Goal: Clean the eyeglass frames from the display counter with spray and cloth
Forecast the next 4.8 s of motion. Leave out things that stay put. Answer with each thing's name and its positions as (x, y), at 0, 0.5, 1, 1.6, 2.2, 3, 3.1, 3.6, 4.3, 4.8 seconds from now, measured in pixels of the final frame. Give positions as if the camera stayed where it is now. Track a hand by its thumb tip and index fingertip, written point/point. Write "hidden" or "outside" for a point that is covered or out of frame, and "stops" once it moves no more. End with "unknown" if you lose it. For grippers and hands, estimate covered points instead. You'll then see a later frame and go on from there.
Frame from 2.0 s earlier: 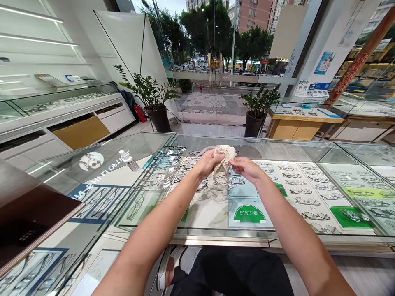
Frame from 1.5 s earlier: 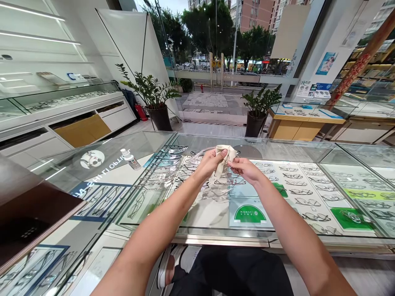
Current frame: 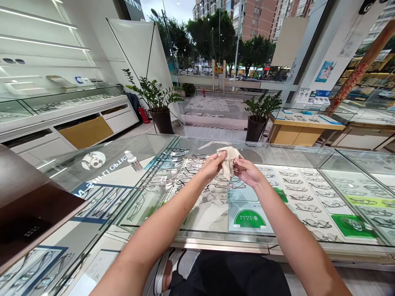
beige cleaning cloth: (228, 158) (226, 159) (226, 155) (225, 158) (238, 178) (261, 205) stops
thin rose-gold eyeglasses with clear temples: (233, 161) (229, 164) (233, 157) (237, 156) (259, 144) (264, 142) (260, 142) (242, 143) (247, 104) (245, 109)
left hand: (227, 152)/(231, 155) (225, 151)/(228, 158) (221, 146)/(226, 151) (224, 148)/(227, 155) (241, 168)/(241, 172) (254, 184)/(255, 184) (248, 175)/(248, 169) (231, 160)/(234, 159) (209, 98)/(213, 106) (204, 101)/(208, 106)
right hand: (234, 161)/(234, 163) (228, 166)/(228, 167) (238, 160)/(239, 161) (246, 154)/(247, 156) (263, 144)/(263, 146) (265, 143)/(266, 143) (260, 145)/(260, 145) (251, 149)/(246, 145) (287, 106)/(273, 102) (284, 113)/(279, 103)

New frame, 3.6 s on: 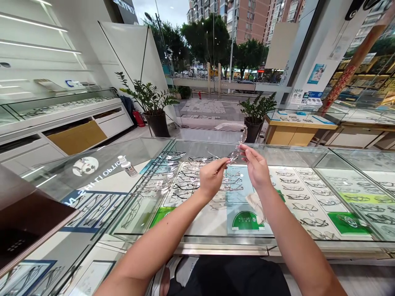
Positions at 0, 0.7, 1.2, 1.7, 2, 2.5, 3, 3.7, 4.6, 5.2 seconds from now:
thin rose-gold eyeglasses with clear temples: (238, 146) (241, 107) (240, 112) (239, 115) (240, 113) (238, 108) (237, 107) (242, 109) (246, 109) (246, 109)
left hand: (228, 162)/(231, 162) (203, 102)/(208, 110) (198, 105)/(202, 110) (199, 106)/(204, 104) (199, 103)/(204, 99) (196, 104)/(197, 95) (199, 105)/(200, 99) (206, 110)/(204, 106) (209, 110)/(207, 106) (205, 110)/(208, 106)
right hand: (247, 151)/(243, 147) (280, 109)/(266, 105) (277, 116)/(272, 106) (287, 114)/(271, 116) (283, 116)/(269, 120) (285, 117)/(277, 107) (280, 115)/(276, 110) (284, 113)/(281, 109) (281, 113)/(281, 109) (279, 115)/(276, 111)

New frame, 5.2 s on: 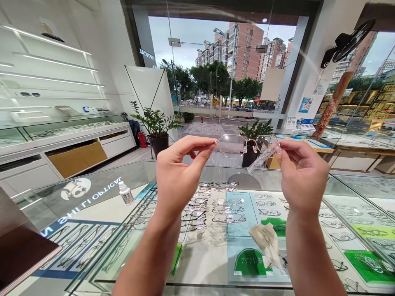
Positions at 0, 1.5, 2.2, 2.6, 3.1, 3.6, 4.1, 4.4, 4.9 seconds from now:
thin rose-gold eyeglasses with clear temples: (249, 145) (248, 145) (244, 145) (243, 145) (247, 145) (248, 145) (237, 143) (233, 146) (233, 146)
left hand: (214, 147)/(216, 143) (214, 147)/(216, 143) (211, 146)/(212, 141) (209, 145)/(212, 141) (213, 147)/(217, 143) (214, 146)/(217, 143) (208, 143)/(211, 140) (203, 143)/(207, 138) (200, 144)/(207, 138)
right hand: (278, 149)/(275, 145) (279, 149)/(277, 146) (279, 150)/(275, 149) (278, 150)/(274, 149) (279, 148)/(275, 146) (276, 149)/(273, 145) (266, 150)/(265, 146) (261, 152)/(260, 148) (257, 151)/(254, 151)

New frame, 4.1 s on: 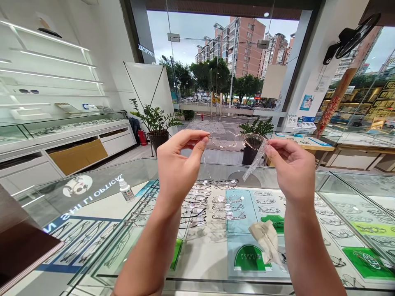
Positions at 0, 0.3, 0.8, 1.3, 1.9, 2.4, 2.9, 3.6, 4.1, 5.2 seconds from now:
thin rose-gold eyeglasses with clear temples: (238, 141) (234, 143) (233, 143) (233, 145) (236, 144) (239, 146) (240, 147) (238, 166) (241, 170) (244, 151)
left hand: (208, 140)/(210, 137) (202, 140)/(206, 135) (200, 141)/(207, 135) (202, 140)/(208, 136) (203, 140)/(210, 136) (205, 142)/(214, 139) (203, 145)/(214, 139) (213, 150)/(225, 150) (225, 150)/(226, 149) (246, 156)/(241, 161)
right hand: (266, 147)/(266, 143) (262, 149)/(260, 146) (258, 148)/(254, 149) (258, 146)/(253, 152) (265, 142)/(257, 146) (265, 142)/(259, 141) (264, 144)/(259, 141) (242, 170)/(242, 176) (242, 177)/(239, 181) (244, 156)/(238, 154)

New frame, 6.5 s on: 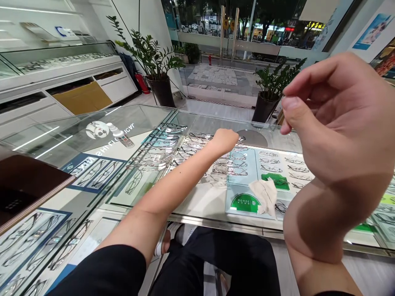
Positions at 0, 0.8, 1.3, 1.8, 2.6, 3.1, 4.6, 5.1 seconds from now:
dark copper metal eyeglasses: hidden hidden hidden (253, 117) (279, 32) hidden (297, 22) hidden
right hand: (285, 104)/(280, 96) (285, 99)/(286, 94) (294, 107)/(295, 101) (288, 113)/(285, 101) (260, 93)/(258, 102) (263, 92)/(260, 102) (269, 92)/(256, 79) (264, 98)/(257, 93)

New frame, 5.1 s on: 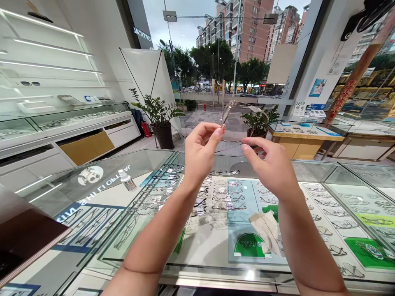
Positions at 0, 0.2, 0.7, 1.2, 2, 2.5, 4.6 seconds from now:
dark copper metal eyeglasses: (227, 115) (206, 115) (240, 133) (246, 132) (258, 140) (248, 168) (242, 163)
small white spray bottle: (125, 178) (125, 178) (125, 178) (125, 178) hidden hidden (219, 175)
left hand: (225, 129)/(222, 132) (210, 121)/(210, 127) (238, 139)/(234, 142) (242, 143)/(245, 141) (127, 165)/(103, 154) unknown
right hand: (244, 147)/(240, 142) (241, 151)/(238, 149) (233, 153)/(229, 141) (239, 146)/(234, 143) (254, 158)/(245, 150) (249, 173)/(242, 170) (241, 173)/(235, 177)

